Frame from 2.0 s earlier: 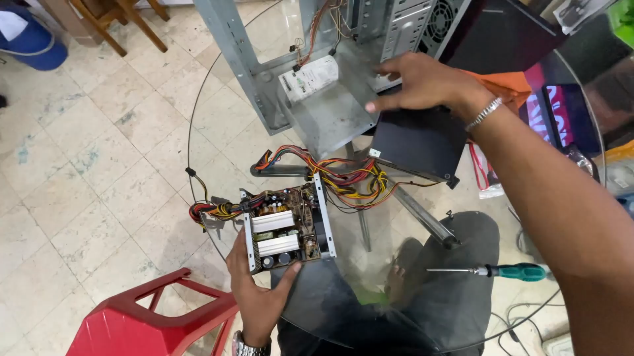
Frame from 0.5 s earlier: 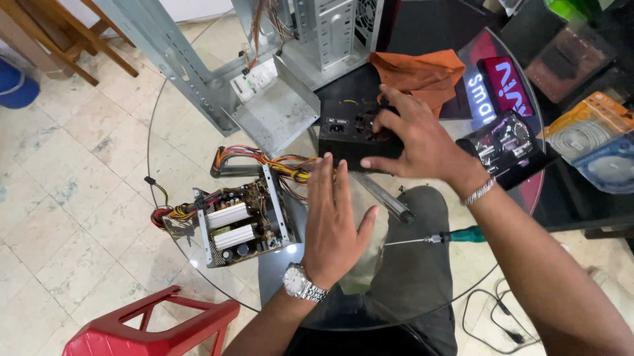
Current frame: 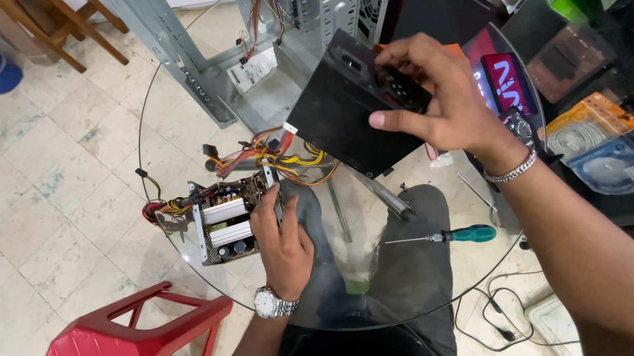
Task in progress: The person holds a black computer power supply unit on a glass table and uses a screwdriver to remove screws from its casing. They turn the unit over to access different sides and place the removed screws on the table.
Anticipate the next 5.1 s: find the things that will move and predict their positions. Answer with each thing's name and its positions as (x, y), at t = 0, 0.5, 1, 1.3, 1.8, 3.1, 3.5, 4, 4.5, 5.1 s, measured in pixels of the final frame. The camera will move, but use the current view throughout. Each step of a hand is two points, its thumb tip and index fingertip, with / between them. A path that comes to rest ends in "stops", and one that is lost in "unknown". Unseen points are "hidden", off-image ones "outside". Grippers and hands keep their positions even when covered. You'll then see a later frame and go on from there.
black power supply unit with cables: (357, 107) (336, 104) (418, 124) (383, 196) (375, 197) (366, 208) (368, 204) (368, 213) (369, 216) (380, 215)
green-handled screwdriver: (464, 234) (464, 234) (464, 234) (464, 234) (464, 234) (464, 238) (472, 251) (486, 272) (525, 272) (451, 216)
thin screwdriver bit: (408, 240) (408, 240) (408, 240) (408, 240) (408, 240) (411, 240) (423, 234) (459, 229) (541, 224) (472, 158)
left hand: (280, 216)/(296, 197) (299, 173)/(169, 161) (277, 133)/(288, 121) (292, 131)/(299, 108) (361, 289)/(390, 195) (352, 247)/(348, 196) (346, 244)/(345, 187) (349, 255)/(361, 227) (356, 258)/(367, 242) (387, 256)/(361, 209)
right hand: (373, 118)/(380, 65) (403, 98)/(409, 30) (474, 144)/(460, 98) (398, 223)/(394, 206) (365, 217)/(378, 207) (458, 254)/(459, 233) (475, 261)/(474, 241) (488, 277)/(480, 257) (513, 269)/(507, 267) (440, 215)/(436, 214)

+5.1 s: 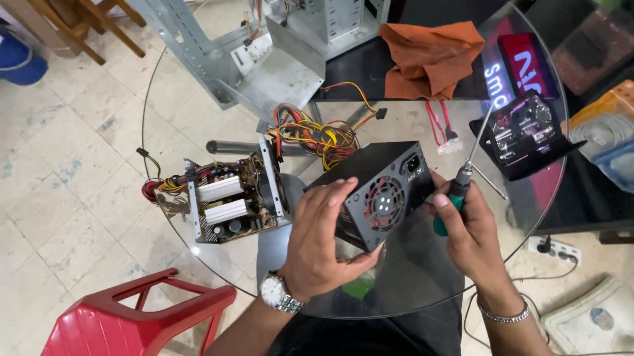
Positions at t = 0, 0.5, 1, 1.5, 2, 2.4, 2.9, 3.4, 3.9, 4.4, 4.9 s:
black power supply unit with cables: (374, 194) (375, 197) (372, 198) (367, 211) (354, 233) (355, 229) (348, 246) (350, 241) (376, 198) (360, 192) (357, 182)
green-handled screwdriver: (454, 200) (463, 207) (462, 210) (443, 262) (421, 302) (429, 289) (433, 302) (433, 295) (463, 268) (452, 223) (461, 256)
thin screwdriver bit: (478, 138) (491, 143) (486, 146) (461, 206) (443, 249) (472, 228) (490, 268) (484, 261) (544, 220) (525, 147) (495, 197)
left hand: (380, 238)/(352, 185) (376, 245)/(338, 200) (372, 249)/(329, 202) (336, 257)/(343, 244) (398, 291)/(333, 228) (400, 263)/(331, 209) (386, 286)/(334, 280) (390, 281)/(340, 260) (380, 231)/(320, 174) (312, 200)/(347, 180) (302, 192)/(360, 179)
right hand: (441, 198)/(437, 197) (449, 208)/(441, 196) (447, 213)/(441, 202) (429, 264)/(424, 240) (407, 298)/(399, 293) (428, 278)/(416, 268) (433, 301)/(423, 291) (429, 292)/(421, 284) (458, 271)/(445, 270) (451, 225)/(435, 229) (453, 254)/(439, 247)

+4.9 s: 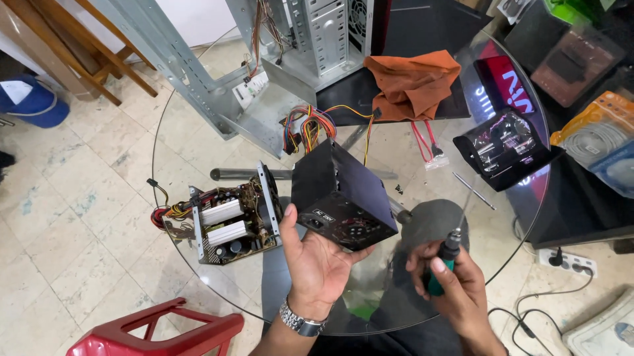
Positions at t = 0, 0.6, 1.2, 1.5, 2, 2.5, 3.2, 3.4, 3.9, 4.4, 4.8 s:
black power supply unit with cables: (342, 196) (346, 191) (342, 192) (344, 194) (345, 200) (346, 207) (353, 208) stops
green-handled screwdriver: (444, 261) (424, 256) (418, 243) (418, 243) (417, 241) (420, 243) (420, 234) (419, 236) (430, 291) (421, 310) (425, 267)
thin screwdriver bit: (467, 203) (426, 205) (421, 192) (422, 191) (421, 190) (435, 194) (435, 186) (434, 188) (436, 238) (392, 266) (373, 215)
left hand: (292, 208)/(347, 194) (294, 204)/(350, 188) (295, 207)/(342, 187) (292, 212)/(345, 188) (292, 226)/(347, 200) (297, 242)/(349, 213) (314, 252)/(356, 253) (312, 250)/(353, 253) (377, 280)/(388, 272) (389, 245)/(401, 247) (372, 219)/(375, 217)
right hand: (437, 260)/(424, 254) (411, 255)/(408, 253) (406, 243)/(403, 244) (405, 243)/(404, 243) (405, 242)/(403, 241) (399, 246)/(408, 246) (396, 235)/(410, 236) (395, 237)/(410, 236) (429, 283)/(423, 276) (407, 309)/(410, 283) (400, 276)/(399, 259)

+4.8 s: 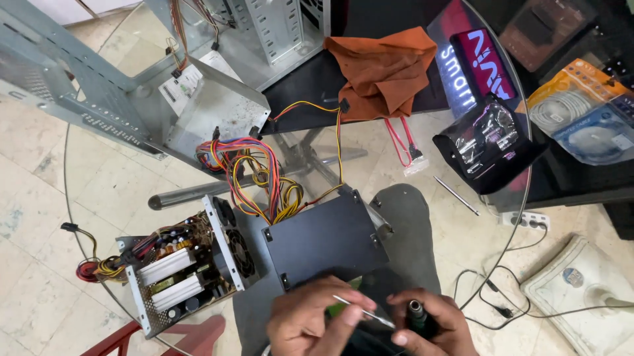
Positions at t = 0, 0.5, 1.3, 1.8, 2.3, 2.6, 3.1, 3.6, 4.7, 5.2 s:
green-handled screwdriver: (419, 318) (472, 240) (494, 273) outside outside outside outside outside (430, 347) (448, 343)
thin screwdriver bit: (363, 311) (444, 213) stops
thick screwdriver bit: (457, 196) (457, 196) (443, 233) (381, 327) (362, 335) (366, 341) (365, 349) (377, 306) (395, 289) (424, 273)
left hand: (360, 304)/(362, 297) (408, 319)/(411, 298) (407, 345)/(409, 318) (384, 336)/(385, 335) (349, 342)/(358, 335) (356, 351)/(367, 348) outside/(362, 343) (365, 298)/(350, 230) (375, 281)/(351, 223) (359, 275)/(331, 210)
right hand: (393, 335)/(388, 305) (451, 230)/(463, 235) (464, 259)/(466, 261) outside/(390, 351) outside/(383, 341) outside/(377, 340) outside/(366, 355) outside/(405, 329) (424, 349)/(415, 317) (451, 339)/(442, 307)

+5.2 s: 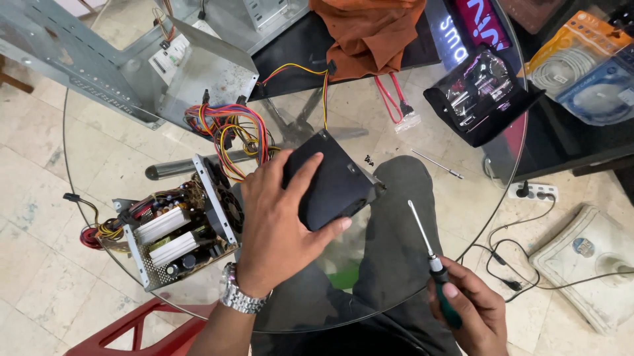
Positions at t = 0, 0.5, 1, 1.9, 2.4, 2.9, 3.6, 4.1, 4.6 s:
black power supply unit with cables: (322, 184) (328, 192) (316, 210) (296, 221) (304, 219) (316, 216) (330, 242) (327, 229) (327, 229)
green-handled screwdriver: (445, 293) (436, 295) (435, 298) (418, 301) (410, 299) (409, 291) (441, 238) (448, 245) (408, 326)
thick screwdriver bit: (420, 227) (410, 237) (403, 241) (380, 243) (385, 238) (388, 226) (415, 181) (439, 194) (375, 320)
left hand: (349, 218)/(319, 155) (334, 239)/(304, 149) (325, 243)/(318, 169) (270, 268)/(272, 238) (268, 256)/(269, 227) (303, 264)/(252, 185) (325, 285)/(260, 224) (314, 300)/(241, 234) (391, 316)/(392, 314)
right hand: (447, 287)/(439, 260) (436, 293)/(431, 266) (432, 297)/(425, 268) (405, 303)/(400, 277) (405, 303)/(393, 279) (407, 292)/(396, 270) (433, 240)/(429, 219) (454, 248)/(442, 227) (401, 324)/(391, 319)

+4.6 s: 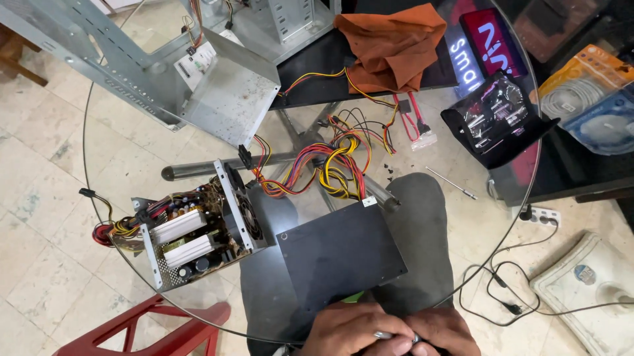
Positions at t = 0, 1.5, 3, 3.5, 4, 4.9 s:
black power supply unit with cables: (342, 253) (342, 253) (342, 253) (342, 253) (342, 253) (339, 229)
green-handled screwdriver: (421, 345) (482, 206) (412, 280) (397, 284) (421, 310) (525, 275)
thin screwdriver bit: (452, 183) (451, 181) (343, 262) (336, 267) (336, 299) (417, 253)
thick screwdriver bit: (390, 336) (424, 195) stops
left hand: (409, 334)/(409, 331) (349, 260)/(335, 251) (320, 239)/(344, 250) (322, 245)/(341, 256) (329, 292)/(344, 288) (363, 264)/(382, 244)
right hand: (415, 342)/(402, 336) (460, 197)/(470, 195) (401, 276)/(387, 268) (381, 284)/(373, 268) (424, 329)/(401, 273) (493, 275)/(487, 250)

